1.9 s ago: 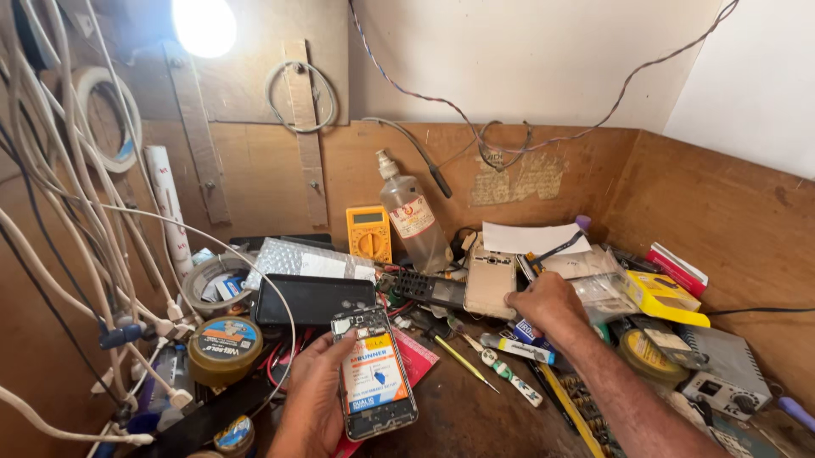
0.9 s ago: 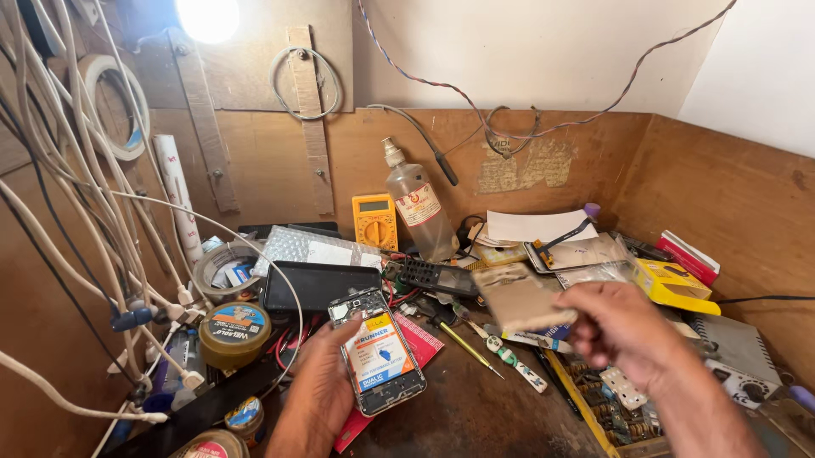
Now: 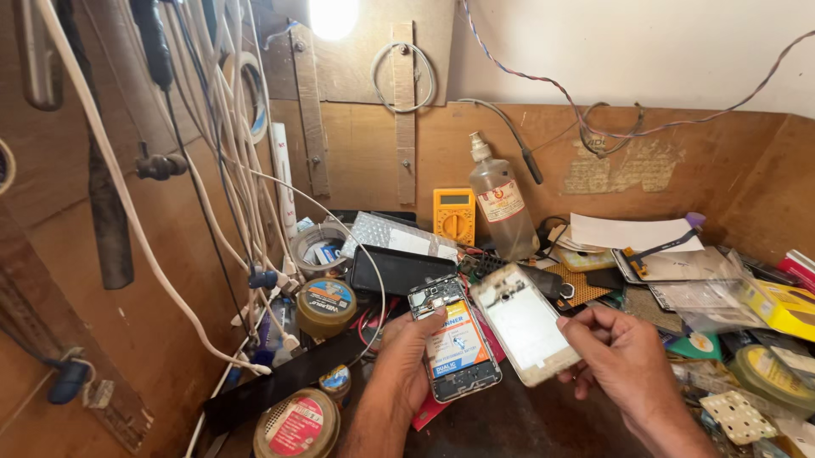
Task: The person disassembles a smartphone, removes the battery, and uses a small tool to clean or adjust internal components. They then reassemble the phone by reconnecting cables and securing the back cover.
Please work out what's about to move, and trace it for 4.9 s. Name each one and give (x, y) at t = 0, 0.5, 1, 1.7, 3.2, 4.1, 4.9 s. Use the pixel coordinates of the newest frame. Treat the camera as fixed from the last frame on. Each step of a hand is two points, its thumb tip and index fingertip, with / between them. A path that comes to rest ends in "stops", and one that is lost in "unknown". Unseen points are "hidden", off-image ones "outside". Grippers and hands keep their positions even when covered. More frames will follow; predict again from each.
white-front smartphone: (453, 338) (458, 340) (462, 338) (440, 341) (444, 332) (453, 321) (465, 335)
gold phone back cover: (523, 323) (512, 333) (515, 331) (462, 318) (444, 330) (453, 320) (465, 336)
left hand: (443, 311)/(452, 304) (449, 310)/(459, 305) (451, 310)/(458, 304) (388, 292)/(443, 293) (435, 311)/(445, 294) (438, 309)/(438, 284) (414, 287)/(425, 284)
right hand: (560, 318)/(557, 337) (555, 315)/(522, 338) (547, 315)/(495, 324) (461, 353)/(473, 305) (469, 383)/(447, 340) (508, 331)/(489, 335) (494, 340)/(495, 328)

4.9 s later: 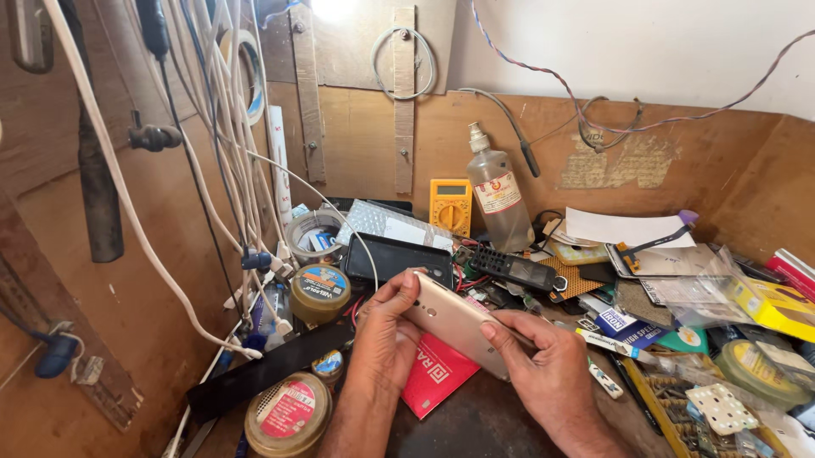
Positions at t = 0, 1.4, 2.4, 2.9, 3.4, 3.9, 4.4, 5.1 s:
white-front smartphone: (458, 324) (460, 334) (453, 340) (456, 328) (446, 324) (451, 326) (458, 329) (460, 337)
left hand: (409, 276)/(420, 273) (418, 283)/(416, 273) (414, 284)/(418, 283) (452, 300)/(455, 290) (434, 295)/(433, 284) (426, 288)/(432, 284) (452, 295)/(448, 287) (450, 304)/(437, 284)
right hand: (487, 330)/(489, 318) (475, 347)/(483, 319) (467, 348)/(466, 312) (495, 323)/(494, 300) (633, 277)/(626, 269) (573, 321)/(596, 309) (575, 324)/(595, 315) (578, 314)/(597, 308)

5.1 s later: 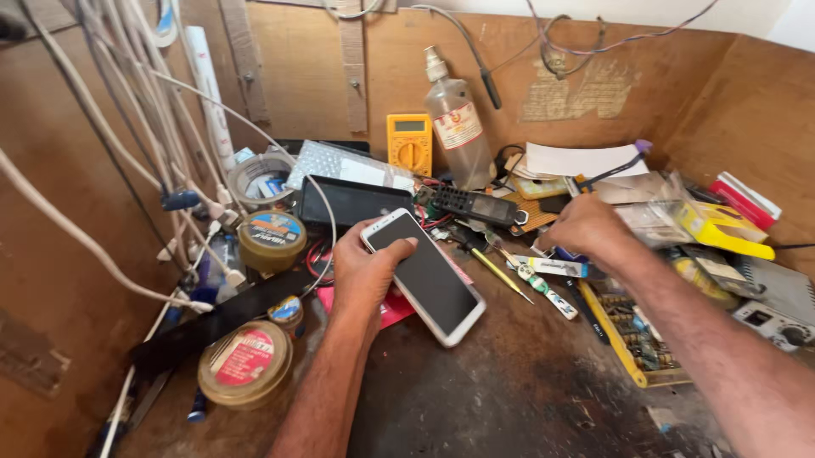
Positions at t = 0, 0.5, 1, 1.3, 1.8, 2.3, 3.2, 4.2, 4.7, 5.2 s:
white-front smartphone: (423, 276) (434, 245) (389, 257) (388, 266) (399, 274) (401, 275) (393, 268) (379, 230) stops
small SIM card tray: hidden (542, 236) (539, 256) (546, 245) (540, 233) (528, 249) (525, 222) (443, 237) (433, 239) (432, 241)
left hand: (411, 243)/(397, 224) (398, 248)/(396, 231) (394, 267)/(394, 249) (389, 266)/(390, 250) (401, 272)/(402, 253) (401, 272)/(400, 257) (395, 266)/(393, 249) (399, 210)/(367, 194) stops
right hand: (540, 248)/(558, 241) (544, 236)/(548, 227) (536, 242)/(537, 243) (542, 233)/(544, 234) (536, 221)/(537, 222) (539, 229)/(539, 229) (527, 224)/(533, 225) (455, 243)/(453, 233) (441, 243)/(443, 231) (438, 246)/(440, 232)

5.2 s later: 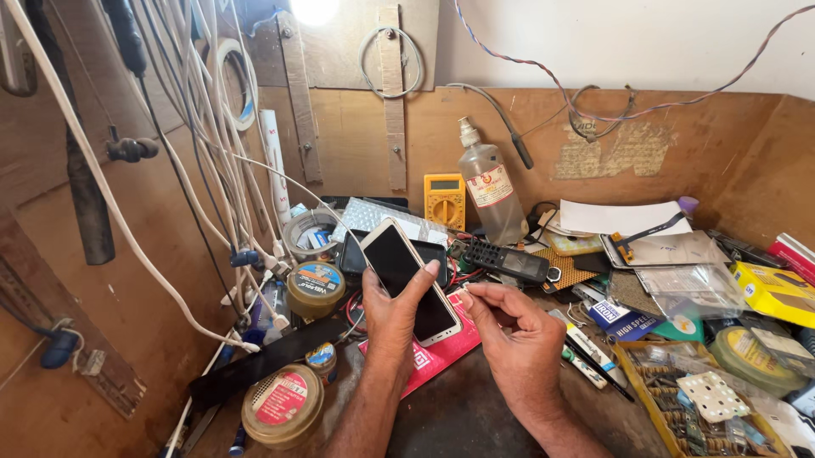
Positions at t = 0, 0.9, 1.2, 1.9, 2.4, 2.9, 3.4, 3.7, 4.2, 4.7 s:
left hand: (431, 267)/(402, 252) (436, 269)/(406, 254) (436, 270)/(406, 253) (435, 270)/(406, 255) (431, 269)/(402, 251) (401, 257)/(396, 249) (409, 260)/(400, 250) (419, 262)/(402, 248) (421, 264)/(404, 250) (425, 266)/(407, 253)
right hand: (467, 301)/(470, 287) (470, 299)/(469, 285) (468, 296)/(471, 285) (465, 309)/(471, 278) (454, 319)/(457, 297) (451, 320)/(456, 292) (454, 315)/(461, 295) (455, 316)/(460, 295) (462, 310)/(461, 294) (461, 310)/(461, 297)

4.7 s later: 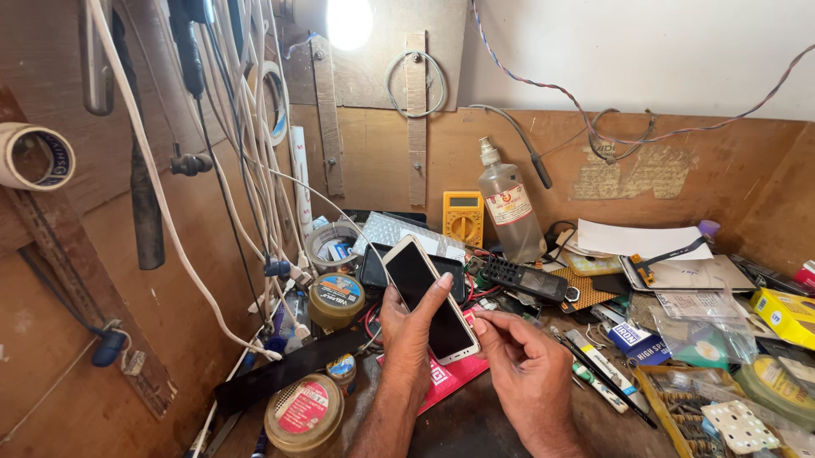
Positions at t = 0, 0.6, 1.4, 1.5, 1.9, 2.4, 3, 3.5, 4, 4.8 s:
white-front smartphone: (430, 299) (431, 299) (431, 299) (432, 299) (449, 308) (460, 314) (462, 305) (474, 306) (482, 312) (489, 316)
small SIM card tray: (470, 318) (470, 316) (529, 305) (553, 328) hidden hidden hidden hidden hidden (568, 336)
left hand: (445, 281)/(426, 267) (449, 281)/(426, 265) (452, 284)/(424, 266) (461, 289)/(430, 270) (488, 304)/(451, 268) (499, 321)/(462, 270) (499, 311)/(464, 268) (509, 317)/(471, 269) (512, 330)/(479, 268) (517, 338)/(481, 279)
right hand: (479, 326)/(479, 313) (478, 326)/(477, 317) (544, 307)/(548, 309) (559, 321)/(569, 330) (559, 289)/(564, 281) (500, 270)/(492, 249) (500, 290)/(498, 267) (514, 292)/(508, 274) (530, 281)/(519, 261) (540, 282)/(521, 269)

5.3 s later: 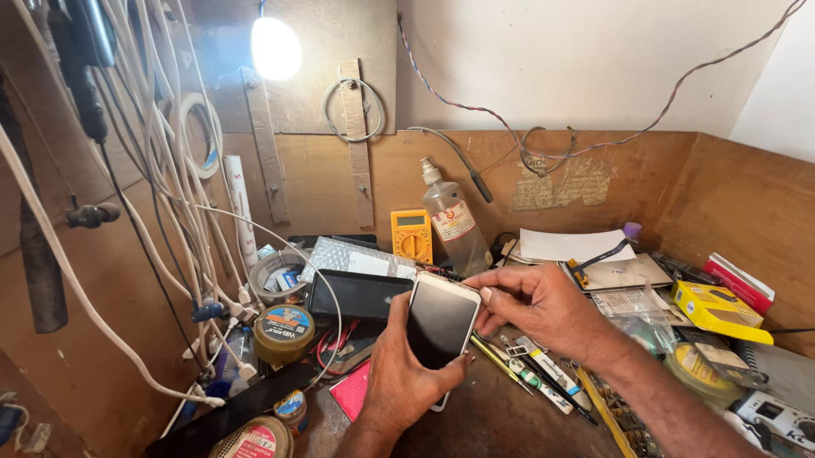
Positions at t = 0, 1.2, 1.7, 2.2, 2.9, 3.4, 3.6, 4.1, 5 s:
white-front smartphone: (441, 337) (425, 312) (411, 326) (408, 332) (406, 334) (412, 337) (414, 339) (407, 343) (407, 348)
left hand: (467, 356)/(429, 301) (360, 306)/(366, 302) (348, 303)/(359, 288) (352, 306)/(361, 294) (352, 302)/(358, 293) (356, 299)/(366, 289) (358, 300)/(367, 290) (372, 288)/(372, 291) (380, 298)/(368, 293)
right hand: (486, 295)/(466, 290) (492, 326)/(501, 292) (473, 346)/(473, 307) (473, 339)/(470, 303) (467, 343)/(464, 311) (471, 345)/(465, 320) (474, 343)/(467, 327) (462, 374)/(458, 350) (463, 380)/(449, 360)

